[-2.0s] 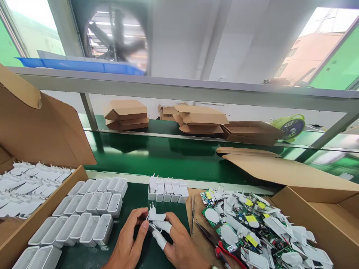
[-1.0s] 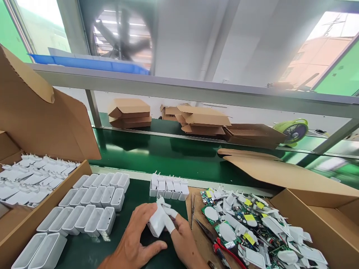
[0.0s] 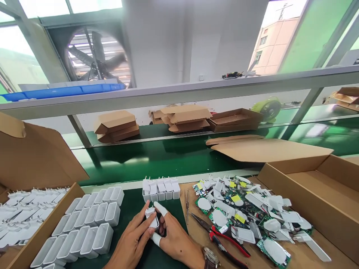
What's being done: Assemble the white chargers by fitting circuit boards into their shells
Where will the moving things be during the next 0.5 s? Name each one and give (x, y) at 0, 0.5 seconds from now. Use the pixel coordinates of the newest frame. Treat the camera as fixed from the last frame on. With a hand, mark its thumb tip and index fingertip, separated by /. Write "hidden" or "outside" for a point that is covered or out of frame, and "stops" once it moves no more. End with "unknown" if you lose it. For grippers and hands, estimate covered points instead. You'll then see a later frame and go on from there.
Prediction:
left hand: (151, 228)/(156, 213) (150, 230)/(152, 226)

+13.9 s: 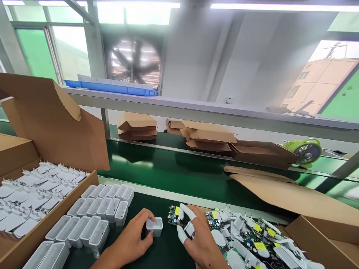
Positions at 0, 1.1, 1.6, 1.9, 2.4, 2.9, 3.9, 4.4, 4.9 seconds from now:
left hand: (147, 230)/(154, 223) (150, 233)/(155, 209) (150, 234)/(155, 211) (149, 235)/(155, 212) (150, 236)/(156, 212) (150, 236)/(155, 213) (156, 242)/(156, 211) (155, 228)/(159, 214) (153, 226)/(160, 208)
right hand: (184, 225)/(179, 206) (178, 244)/(171, 218) (178, 250)/(170, 218) (181, 254)/(168, 217) (181, 256)/(167, 219) (179, 256)/(168, 219) (171, 245)/(160, 234) (172, 261)/(160, 247) (165, 244)/(154, 232)

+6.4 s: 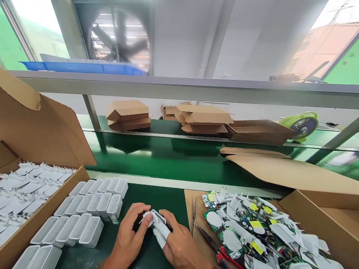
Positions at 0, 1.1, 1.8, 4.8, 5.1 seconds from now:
left hand: (148, 216)/(152, 213) (141, 210)/(143, 198) (153, 231)/(146, 204) (150, 230)/(151, 208) (151, 229)/(151, 209)
right hand: (170, 241)/(157, 230) (166, 225)/(155, 212) (161, 217)/(154, 215) (164, 224)/(166, 227) (162, 225)/(158, 226)

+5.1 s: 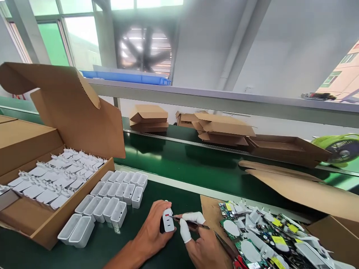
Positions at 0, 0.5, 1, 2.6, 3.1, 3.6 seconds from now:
left hand: (170, 225)/(172, 206) (170, 226)/(174, 207) (171, 226)/(173, 207) (168, 200)/(170, 194) unknown
right hand: (183, 222)/(179, 223) (182, 220)/(183, 225) (177, 232)/(170, 228) unknown

